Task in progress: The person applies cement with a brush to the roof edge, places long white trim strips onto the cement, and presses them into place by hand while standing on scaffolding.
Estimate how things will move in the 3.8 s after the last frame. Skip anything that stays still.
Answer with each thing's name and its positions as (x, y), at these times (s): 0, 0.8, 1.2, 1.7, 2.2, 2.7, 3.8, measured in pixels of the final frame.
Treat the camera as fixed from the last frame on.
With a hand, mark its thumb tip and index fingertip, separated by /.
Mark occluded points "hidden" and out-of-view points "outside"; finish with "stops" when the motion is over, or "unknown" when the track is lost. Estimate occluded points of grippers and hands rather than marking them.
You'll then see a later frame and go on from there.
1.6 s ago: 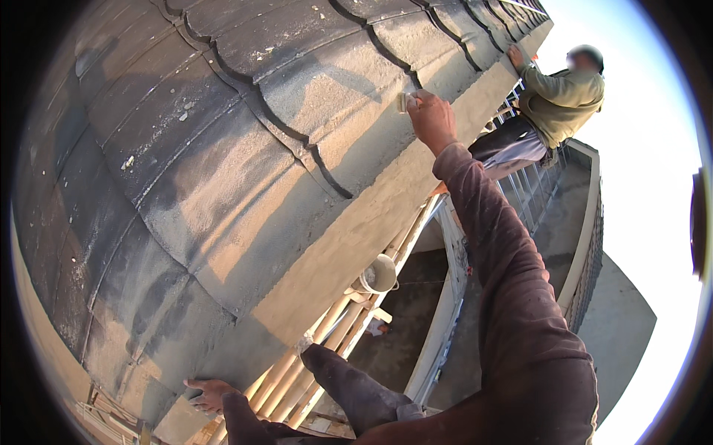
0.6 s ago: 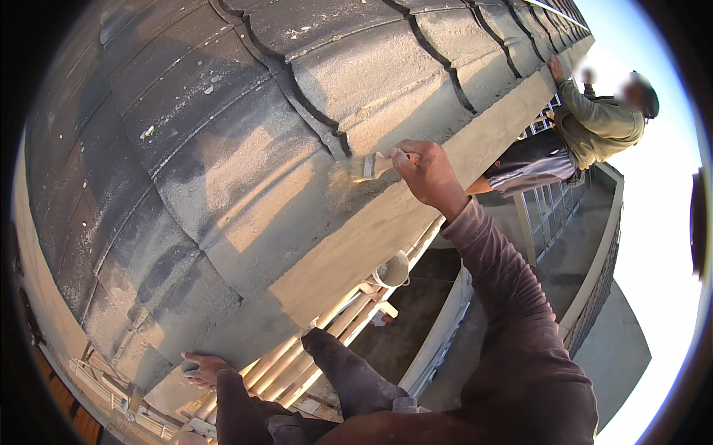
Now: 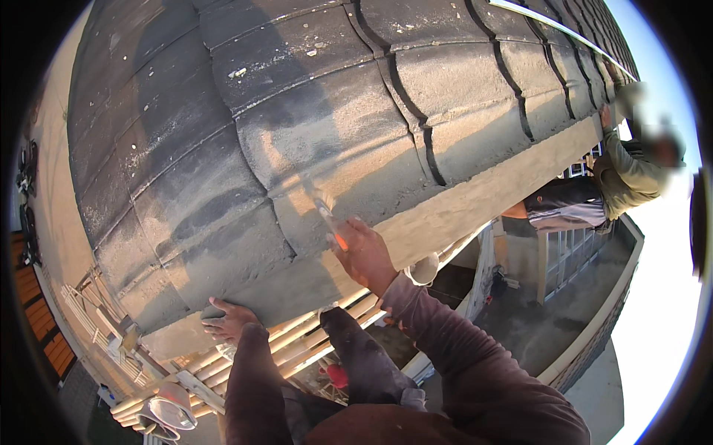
paintbrush with wooden handle: (325, 214) (271, 244) (241, 261) (197, 286) (171, 302) (139, 300) (121, 311)
left hand: (212, 297)/(204, 322) (218, 293)/(209, 318) (223, 291)/(211, 316) (232, 292)/(218, 310) (269, 366)/(267, 358) (257, 357)/(258, 350) (256, 354)/(258, 348)
right hand: (355, 213)/(359, 198) (267, 260)/(271, 245) (229, 285)/(233, 270) (206, 289)/(215, 283) (154, 296)/(158, 291) (129, 301)/(135, 294) (119, 304)/(124, 302)

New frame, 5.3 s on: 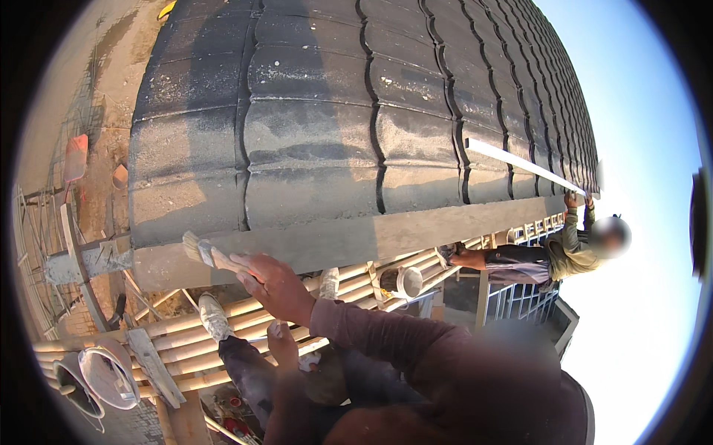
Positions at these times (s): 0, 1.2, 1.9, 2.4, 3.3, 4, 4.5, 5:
paintbrush with wooden handle: (215, 257) (416, 334) (413, 321) (399, 329) (365, 312) (360, 310) stops
long white trim strip: (533, 168) (526, 203) (501, 204) (412, 224) (358, 223) (356, 225) (355, 227) (347, 229)
left hand: (284, 321)/(278, 321) (438, 233)/(446, 199) (311, 248)/(315, 222) (294, 253)/(293, 234) (243, 250)/(241, 228) unknown
right hand: (245, 278)/(237, 258) (422, 343)/(416, 336) (416, 333)/(411, 322) (419, 335)/(413, 328) (394, 321)/(386, 311) (388, 318)/(380, 311) (384, 320)/(376, 312) (381, 319)/(374, 311)

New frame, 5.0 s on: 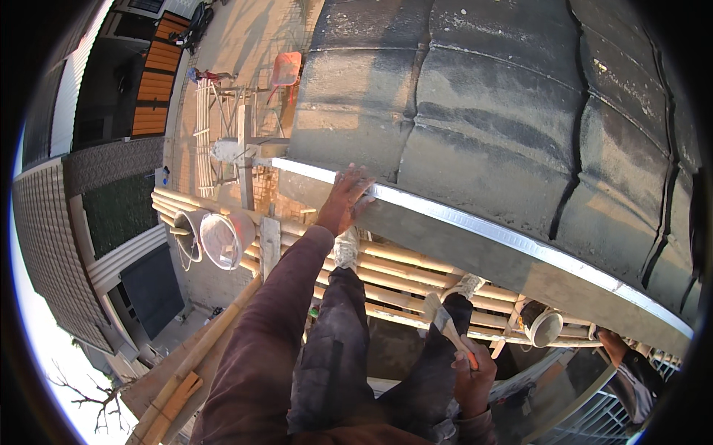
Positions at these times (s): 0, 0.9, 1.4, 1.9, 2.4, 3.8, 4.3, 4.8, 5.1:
paintbrush with wooden handle: (447, 325) (420, 330) (425, 346) (444, 348) (475, 343) (504, 346) (488, 337) (428, 318) (396, 306)
long white trim strip: (501, 235) (540, 255) (603, 276) (509, 231) (503, 236) (599, 262) (524, 229) stops
left hand: (370, 200)/(374, 178) (392, 201)/(343, 182) (400, 198)/(341, 176) (416, 206)/(353, 183) (406, 207)/(343, 181) (394, 193)/(365, 176) (499, 351)/(488, 346) (408, 276)/(398, 263) (387, 270)/(376, 267)
right hand: (460, 354)/(463, 340) (434, 350)/(432, 341) (430, 365)/(434, 360) (446, 370)/(451, 364) (476, 368)/(480, 362) (494, 368)/(493, 364) (476, 374)/(468, 359) (644, 375)/(645, 373) unknown

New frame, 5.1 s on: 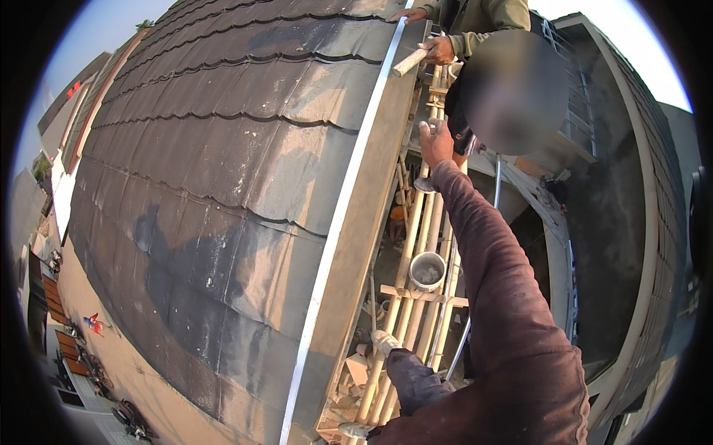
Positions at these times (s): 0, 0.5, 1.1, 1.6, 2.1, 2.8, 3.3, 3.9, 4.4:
paintbrush with wooden handle: (336, 433) outside outside outside outside outside outside (279, 411) (279, 418)
short cement-stained wooden stick: (413, 59) (381, 74) (326, 105) outside outside outside outside outside outside
left hand: (328, 429)/(333, 431) outside outside outside outside outside outside outside outside
right hand: (420, 124)/(429, 121) (426, 84)/(420, 86) (368, 128)/(384, 134) outside/(302, 442) outside outside outside (291, 412)/(297, 409) (289, 418)/(294, 415)

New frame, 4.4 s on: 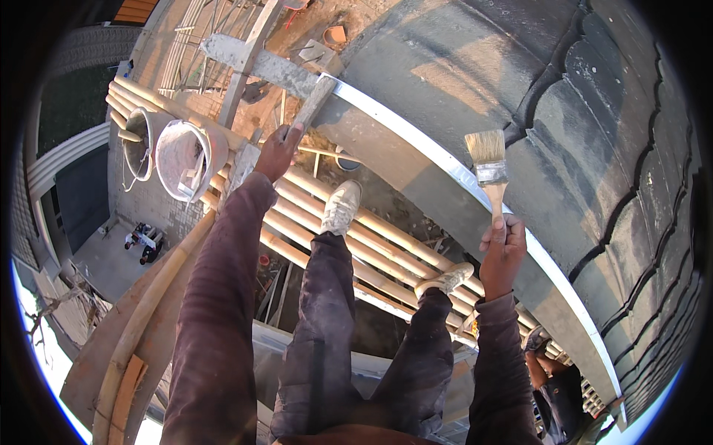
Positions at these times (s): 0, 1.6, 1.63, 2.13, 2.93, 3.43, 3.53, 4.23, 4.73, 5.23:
paintbrush with wooden handle: (491, 178) (443, 145) (442, 147) (441, 150) (439, 153) (440, 152) (442, 172) (439, 300) (469, 374) (484, 368)
short cement-stained wooden stick: (309, 110) (303, 113) (303, 113) (299, 110) (298, 113) (299, 112) (299, 111) (546, 294) hidden outside
left hand: (302, 125)/(298, 142) (309, 134)/(291, 132) (309, 135)/(290, 132) (317, 133)/(297, 133) (314, 132)/(296, 133) (315, 134)/(295, 133) (314, 134)/(295, 133) (351, 223)/(339, 216) (612, 386)/(600, 387) (605, 416)/(597, 415)
right hand: (500, 218)/(495, 223) (468, 188)/(463, 192) stops

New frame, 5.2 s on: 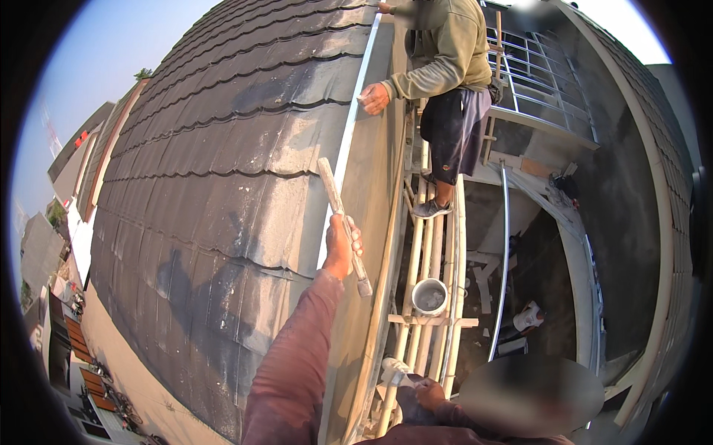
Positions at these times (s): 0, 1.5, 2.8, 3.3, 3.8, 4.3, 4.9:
paintbrush with wooden handle: (405, 382) (418, 372) (375, 371) (325, 375) (286, 375) (287, 417) outside
short cement-stained wooden stick: (343, 226) (391, 176) (315, 75) hidden hidden hidden hidden
left hand: (338, 212)/(349, 225) (381, 163)/(388, 177) outside outside outside outside outside
right hand: (416, 385)/(416, 389) (428, 373)/(427, 381) (385, 369)/(381, 368) (292, 325)/(298, 319) (284, 372)/(288, 367) (281, 406)/(284, 400) outside

